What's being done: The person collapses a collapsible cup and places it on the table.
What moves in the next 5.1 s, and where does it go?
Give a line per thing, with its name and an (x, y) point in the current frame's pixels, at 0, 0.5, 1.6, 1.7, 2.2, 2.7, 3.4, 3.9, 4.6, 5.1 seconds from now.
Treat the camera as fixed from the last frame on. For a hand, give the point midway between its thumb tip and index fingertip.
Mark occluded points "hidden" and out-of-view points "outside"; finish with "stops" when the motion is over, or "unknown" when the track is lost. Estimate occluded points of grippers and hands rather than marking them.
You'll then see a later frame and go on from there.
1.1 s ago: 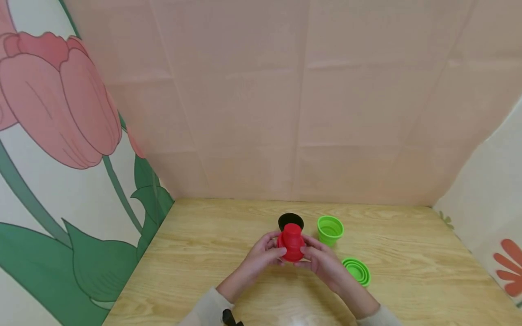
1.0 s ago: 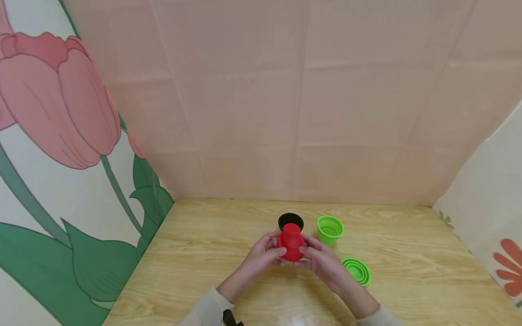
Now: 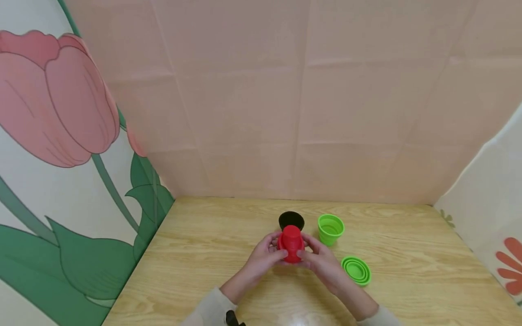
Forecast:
red collapsible cup: (291, 244) (291, 246) (294, 250) (293, 252) (292, 258) (292, 256) (292, 251) (292, 251) (292, 245) (293, 238)
left hand: (295, 243) (294, 245) (294, 242) (294, 242) (295, 246) (296, 245) (297, 245) (297, 247) (297, 240) (298, 232)
right hand: (307, 243) (305, 244) (310, 242) (310, 243) (308, 248) (306, 246) (306, 245) (306, 245) (306, 238) (308, 231)

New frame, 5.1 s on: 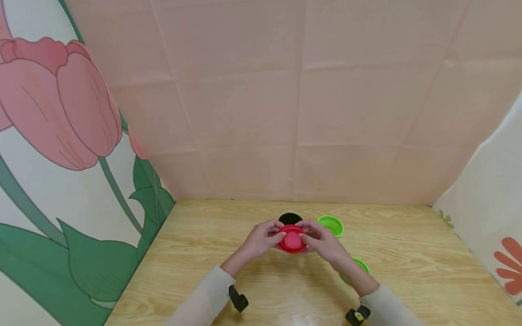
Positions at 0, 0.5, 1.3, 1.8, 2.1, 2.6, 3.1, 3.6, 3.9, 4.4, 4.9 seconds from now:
red collapsible cup: (292, 239) (293, 238) (294, 234) (293, 235) (294, 239) (290, 237) (287, 229) (289, 235) (290, 242) (285, 230) (288, 230)
left hand: (297, 233) (296, 229) (296, 226) (297, 227) (296, 229) (294, 228) (290, 222) (293, 228) (294, 231) (288, 223) (289, 225)

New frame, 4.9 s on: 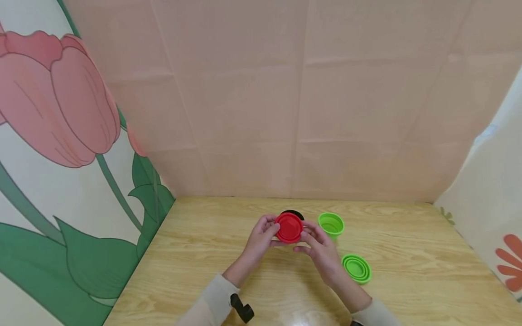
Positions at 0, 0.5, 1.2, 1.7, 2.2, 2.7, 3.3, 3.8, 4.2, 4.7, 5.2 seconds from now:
red collapsible cup: (289, 228) (290, 234) (294, 238) (292, 240) (291, 239) (292, 238) (293, 230) (297, 235) (300, 241) (302, 242) (307, 251)
left hand: (290, 222) (294, 228) (299, 232) (297, 233) (294, 230) (294, 231) (296, 232) (300, 241) (303, 250) (303, 240) (307, 247)
right hand: (311, 228) (310, 226) (308, 230) (306, 232) (307, 229) (310, 230) (314, 232) (316, 232) (316, 233) (319, 234) (324, 243)

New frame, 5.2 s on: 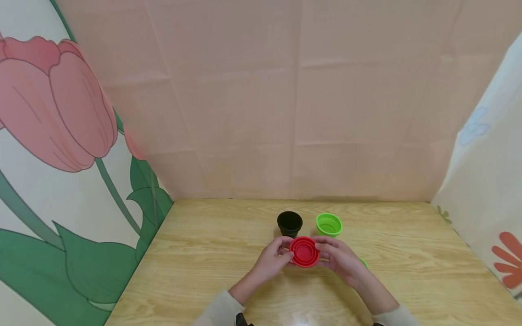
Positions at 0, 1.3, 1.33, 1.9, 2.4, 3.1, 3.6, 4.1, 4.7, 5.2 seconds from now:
red collapsible cup: (304, 252) (312, 269) stops
black collapsible cup: (290, 224) (290, 224) (290, 224) (290, 224) (290, 224) (290, 223) (291, 226) (285, 241) stops
left hand: (304, 247) (309, 264) (309, 264) (296, 260) (290, 232) (293, 222) (294, 222) (290, 235) stops
right hand: (321, 243) (333, 257) (334, 257) (327, 244) (304, 231) (303, 228) (302, 226) (302, 233) stops

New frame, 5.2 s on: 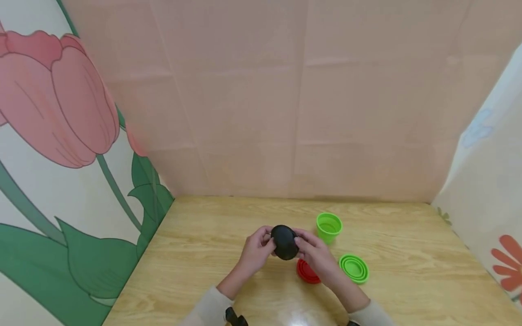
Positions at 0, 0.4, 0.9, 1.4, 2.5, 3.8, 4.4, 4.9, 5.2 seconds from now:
black collapsible cup: (284, 242) (291, 239) (287, 235) (286, 232) (290, 238) (289, 254) (291, 256) (290, 252) (291, 251)
left hand: (288, 237) (293, 236) (290, 232) (291, 233) (293, 242) (296, 247) (296, 250) (295, 245) (295, 246)
right hand: (301, 235) (306, 235) (303, 236) (303, 233) (307, 236) (303, 248) (303, 251) (303, 246) (304, 242)

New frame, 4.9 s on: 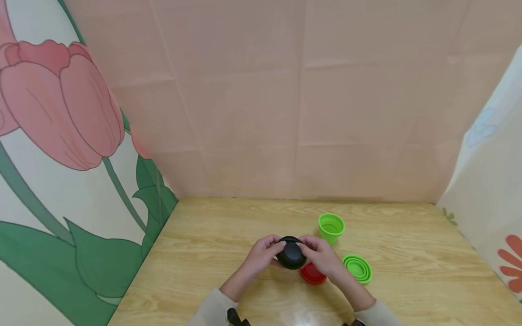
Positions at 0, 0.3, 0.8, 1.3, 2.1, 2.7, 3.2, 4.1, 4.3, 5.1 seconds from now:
black collapsible cup: (291, 253) (292, 251) (293, 249) (290, 245) (291, 243) (290, 243) (290, 243) (289, 246) (287, 241) (291, 249)
left hand: (296, 245) (296, 246) (297, 244) (294, 241) (296, 240) (296, 240) (295, 240) (291, 235) (288, 232) (293, 239)

